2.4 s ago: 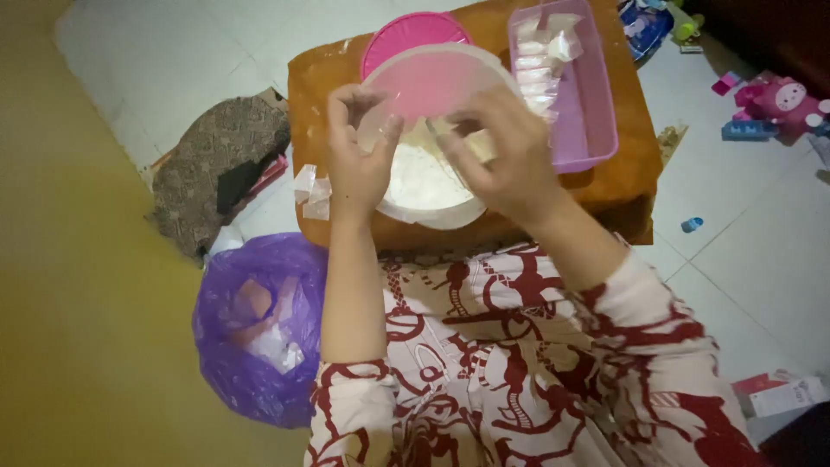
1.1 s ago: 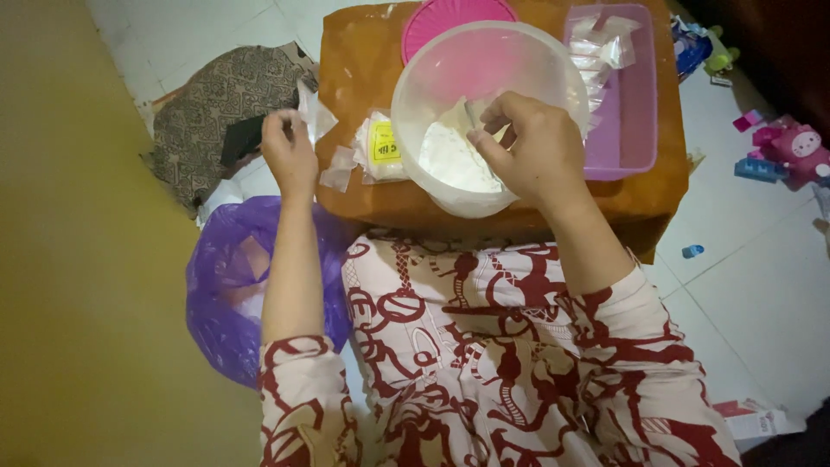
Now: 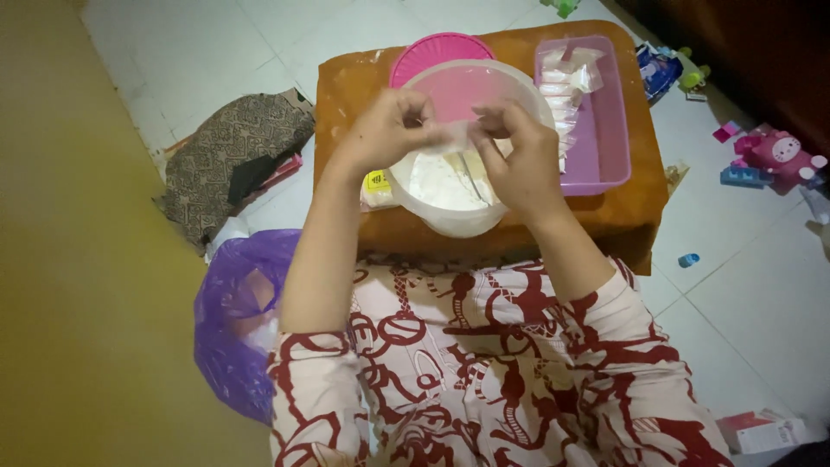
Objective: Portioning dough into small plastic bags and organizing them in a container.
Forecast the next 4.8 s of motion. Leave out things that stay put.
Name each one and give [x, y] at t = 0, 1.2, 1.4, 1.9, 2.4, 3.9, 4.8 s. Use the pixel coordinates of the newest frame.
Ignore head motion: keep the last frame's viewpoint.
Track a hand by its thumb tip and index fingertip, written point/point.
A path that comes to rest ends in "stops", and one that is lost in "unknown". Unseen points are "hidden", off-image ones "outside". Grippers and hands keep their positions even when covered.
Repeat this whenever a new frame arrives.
small clear plastic bag: [454, 135] [465, 139] [466, 141] [468, 147] [467, 141] [470, 140] [466, 159]
left hand: [445, 138]/[427, 139] [461, 152]/[463, 141] [469, 148]/[454, 130] [472, 151]/[457, 157] [463, 143]/[448, 150] [474, 167]/[471, 121] [483, 175]/[465, 138]
right hand: [474, 134]/[476, 110] [466, 145]/[478, 103] [464, 146]/[479, 108] [459, 150]/[481, 113] [476, 143]/[487, 116] [496, 152]/[478, 148] [494, 161]/[486, 147]

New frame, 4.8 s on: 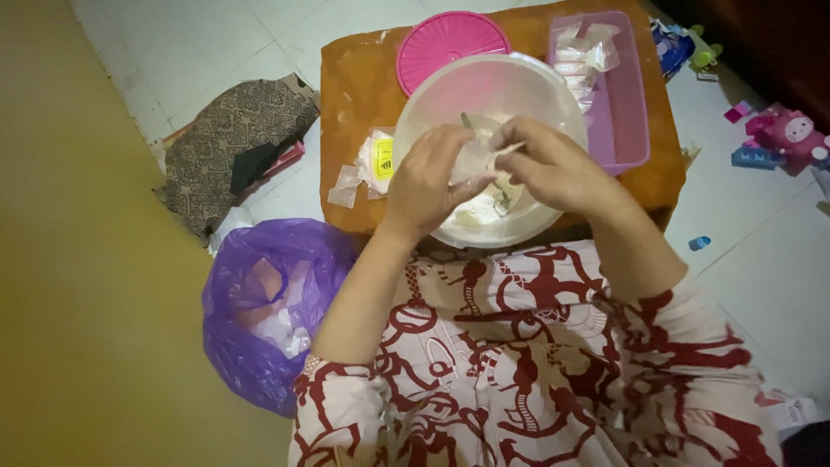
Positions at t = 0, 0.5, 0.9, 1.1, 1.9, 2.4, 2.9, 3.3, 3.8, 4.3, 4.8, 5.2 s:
small clear plastic bag: [475, 158] [480, 172] [475, 168] [472, 166] [473, 163] [476, 137] [473, 135] [473, 137] [470, 125] [473, 151] [479, 171] [479, 164]
long metal spoon: [488, 169] hidden hidden hidden [478, 128] [542, 88] [605, 75] [550, 91] [512, 122] [525, 115] [487, 149] [495, 132]
left hand: [494, 177]/[474, 137] [500, 189]/[482, 152] [498, 184]/[481, 148] [496, 181]/[479, 146] [496, 177]/[476, 142] [496, 156]/[472, 118] [491, 150]/[462, 127] [491, 150]/[464, 125] [492, 141]/[467, 115] [493, 164]/[466, 133] [502, 182]/[475, 152] [499, 175]/[474, 143]
right hand: [505, 160]/[495, 144] [471, 137]/[466, 116] [451, 129]/[458, 123] [445, 128]/[450, 121] [493, 120]/[490, 120] [586, 70]/[582, 53] [664, 42]/[670, 22] [579, 71]/[583, 52] [524, 159]/[519, 148] [539, 104]/[540, 99] [502, 140]/[497, 142] [512, 128]/[509, 126]

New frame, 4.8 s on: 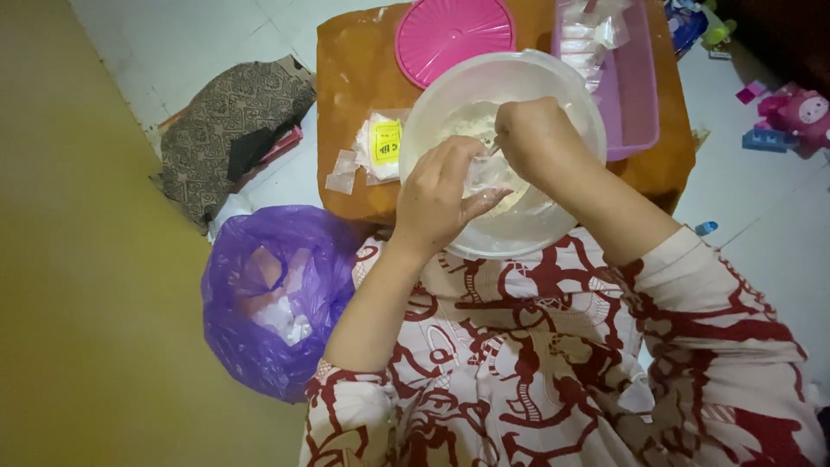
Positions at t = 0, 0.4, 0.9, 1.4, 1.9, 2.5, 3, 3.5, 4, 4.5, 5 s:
small clear plastic bag: [486, 173] [486, 163] [491, 140] [494, 140] [493, 136] [475, 133] [480, 174] [489, 152] [499, 126] stops
long metal spoon: [494, 148] [504, 133] [627, 90] [625, 89] [532, 140] [582, 92] [550, 108] [525, 120] [633, 81] [580, 105] [549, 137]
left hand: [511, 185]/[483, 152] [507, 176]/[481, 142] [509, 158]/[477, 129] [512, 158]/[478, 132] [514, 155]/[483, 133] [500, 144]/[479, 122] [509, 189]/[486, 157] [511, 174]/[483, 138] [515, 147]/[485, 113] [518, 147]/[494, 107] [518, 147]/[489, 113]
right hand: [509, 134]/[503, 136] [520, 123]/[516, 121] [701, 58]/[704, 50] [702, 52]/[706, 41] [565, 133]/[563, 129] [628, 85]/[620, 67] [510, 161]/[507, 155] [557, 109]/[542, 95] [746, 43]/[743, 24] [645, 74]/[637, 64] [600, 153]/[594, 147]

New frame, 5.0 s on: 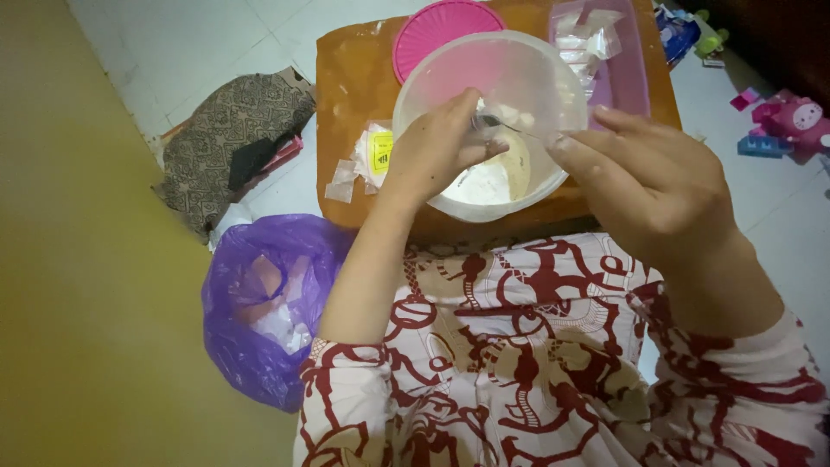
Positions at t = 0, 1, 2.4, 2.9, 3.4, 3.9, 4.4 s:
small clear plastic bag: [484, 123] [480, 115] [479, 115] [468, 116] [464, 117] [456, 106] [444, 104]
long metal spoon: [521, 131] [499, 127] [510, 117] [504, 144] [504, 123] [486, 137] [469, 149]
left hand: [501, 147]/[473, 116] [486, 139]/[467, 100] [484, 138]/[472, 91] [497, 135]/[461, 92] [497, 134]/[466, 114] [488, 124]/[459, 103] [478, 117]/[448, 100]
right hand: [568, 144]/[562, 139] [507, 125]/[506, 121] [506, 131]/[506, 127] [523, 125]/[535, 95] [515, 121]/[526, 114] [492, 133]/[496, 122] [482, 121]/[482, 115]

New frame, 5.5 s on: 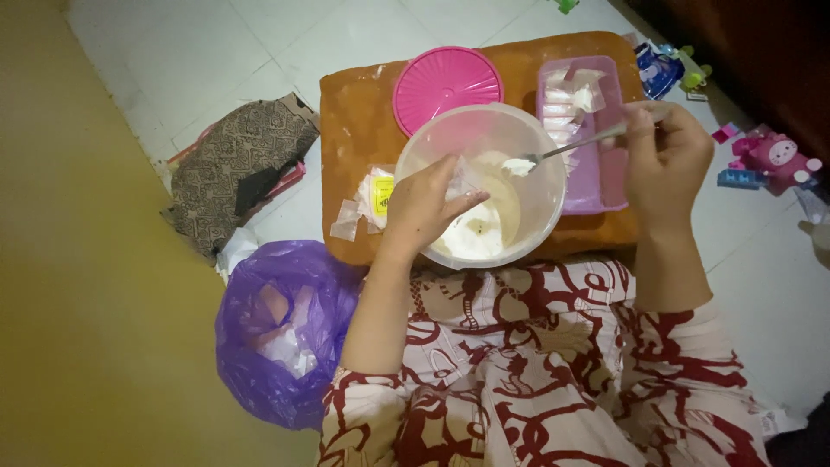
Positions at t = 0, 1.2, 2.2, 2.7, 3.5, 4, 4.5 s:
small clear plastic bag: [462, 180] [451, 177] [438, 175] [461, 172] [450, 173] [433, 162] [437, 167]
long metal spoon: [581, 143] [513, 188] [468, 195] [566, 129] [490, 195] [493, 160] [494, 227]
left hand: [483, 197]/[459, 158] [480, 189]/[453, 173] [469, 180]/[443, 159] [479, 189]/[451, 158] [472, 183]/[447, 168] [453, 163]/[443, 153] [467, 172]/[444, 160]
right hand: [634, 112]/[627, 112] [560, 219]/[559, 218] [480, 171]/[482, 169] [621, 99]/[610, 97] [519, 213]/[517, 218] [503, 146]/[502, 163] [479, 208]/[491, 206]

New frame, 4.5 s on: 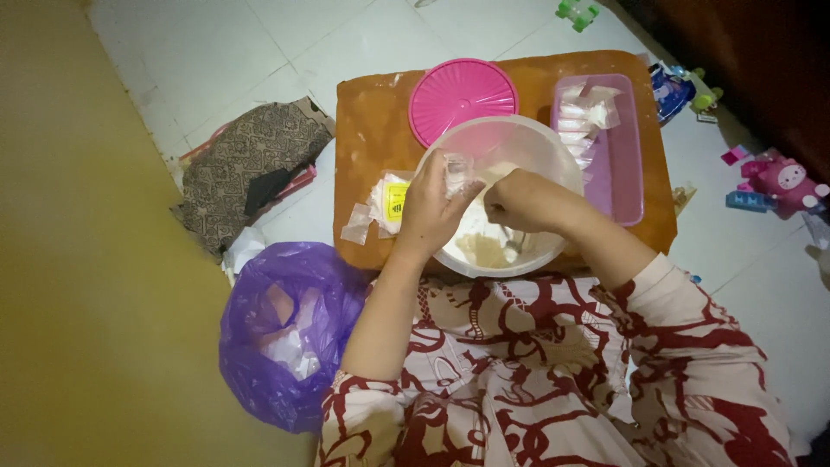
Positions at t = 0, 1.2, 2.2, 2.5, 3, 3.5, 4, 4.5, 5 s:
small clear plastic bag: [456, 174] [474, 181] [457, 172] [462, 174] [462, 177] [468, 177] stops
long metal spoon: [506, 236] [588, 143] [507, 170] [498, 194] [486, 224] [564, 164] [588, 159] [596, 154] [580, 157]
left hand: [487, 181]/[462, 167] [495, 197]/[468, 166] [481, 176]/[465, 162] [488, 182]/[463, 166] [494, 186]/[463, 169] [491, 190]/[465, 165] [490, 194]/[464, 167] [492, 195]/[464, 172] [495, 199]/[466, 172]
right hand: [493, 216]/[504, 215] [645, 119]/[645, 114] [526, 160]/[536, 174] [516, 166]/[518, 179] [493, 207]/[501, 205] [597, 157]/[601, 140] [637, 152]/[641, 137] [648, 147]/[655, 134] [635, 148]/[640, 135]

